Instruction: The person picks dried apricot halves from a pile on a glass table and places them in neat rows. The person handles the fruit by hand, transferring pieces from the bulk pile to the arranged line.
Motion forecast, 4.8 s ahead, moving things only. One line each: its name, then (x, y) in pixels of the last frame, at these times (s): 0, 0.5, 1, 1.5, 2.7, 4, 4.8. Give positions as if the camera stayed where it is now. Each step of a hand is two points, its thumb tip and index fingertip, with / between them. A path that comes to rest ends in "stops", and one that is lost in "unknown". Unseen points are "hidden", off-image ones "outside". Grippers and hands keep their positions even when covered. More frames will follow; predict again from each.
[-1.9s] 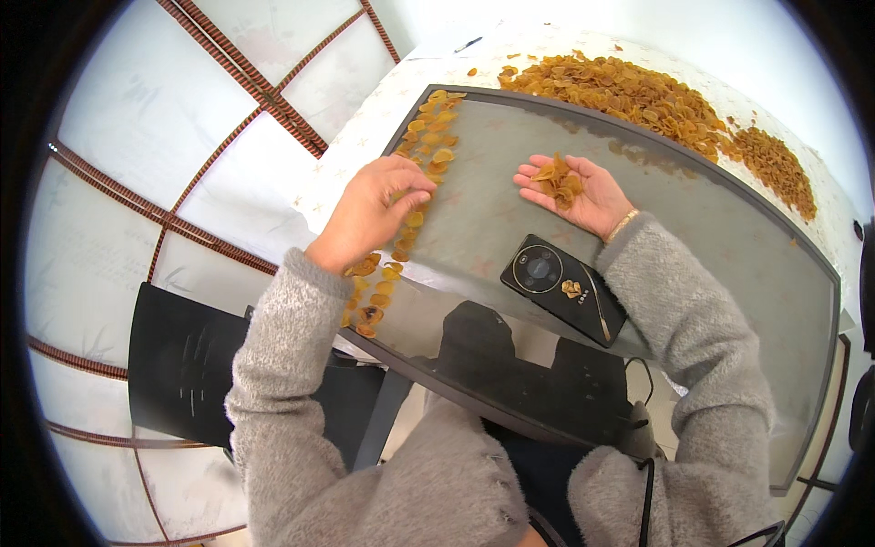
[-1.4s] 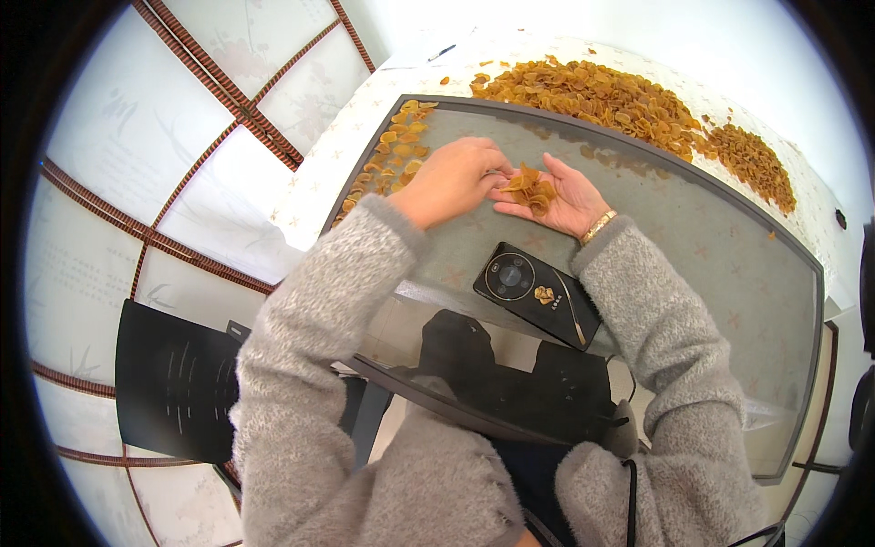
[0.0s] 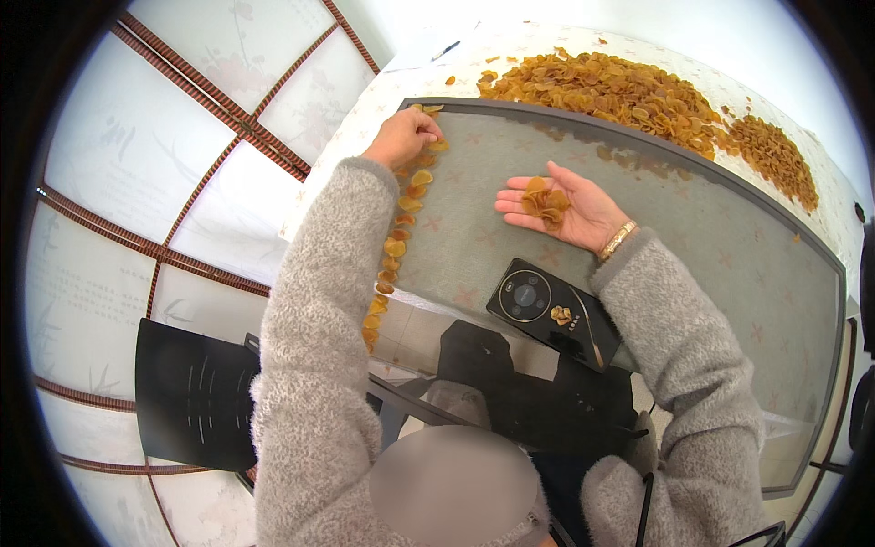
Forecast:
handful of dried apricot halves: (545, 201) (545, 201) (546, 201) (545, 200) (585, 162) (580, 166) (559, 173)
dried apricot half: (437, 145) (440, 145) (443, 145) (436, 148) (479, 136) (437, 135) hidden
left hand: (436, 137)/(435, 139) (435, 144)/(432, 141) (437, 142)/(439, 137) (434, 143)/(437, 139) (477, 134)/(476, 131) (431, 131)/(433, 128) (544, 151)/(557, 144)
right hand: (549, 164)/(509, 183) (549, 164)/(509, 182) (549, 164)/(510, 183) (547, 162)/(509, 183) (602, 136)/(567, 126) (595, 136)/(558, 132) (594, 131)/(532, 142)

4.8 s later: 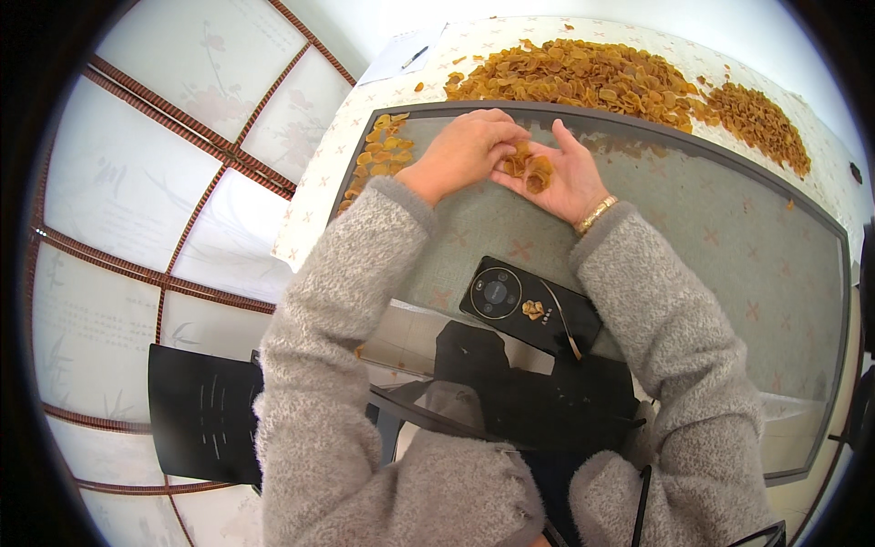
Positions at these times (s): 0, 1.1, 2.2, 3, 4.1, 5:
dried apricot half: hidden hidden (529, 244) (521, 241) (415, 112) (411, 119)
left hand: (509, 146)/(521, 138) (523, 148)/(523, 146) (404, 128)/(399, 132) (510, 228)/(522, 222) (406, 114)/(407, 111) (396, 106)/(397, 96)

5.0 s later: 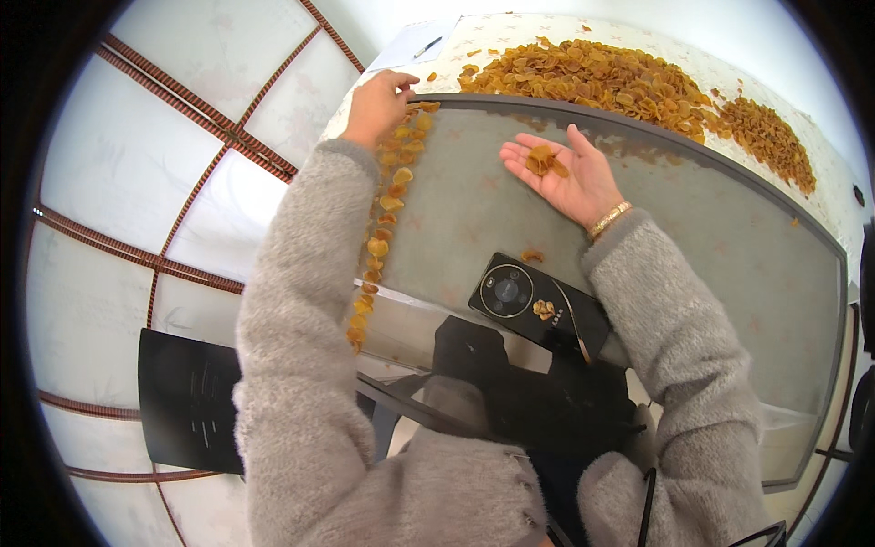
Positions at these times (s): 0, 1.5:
handful of dried apricot halves: (544, 161) (471, 487)
left hand: (411, 92)/(413, 83) (475, 447)/(514, 444)
right hand: (569, 125)/(517, 138) (475, 490)/(466, 486)

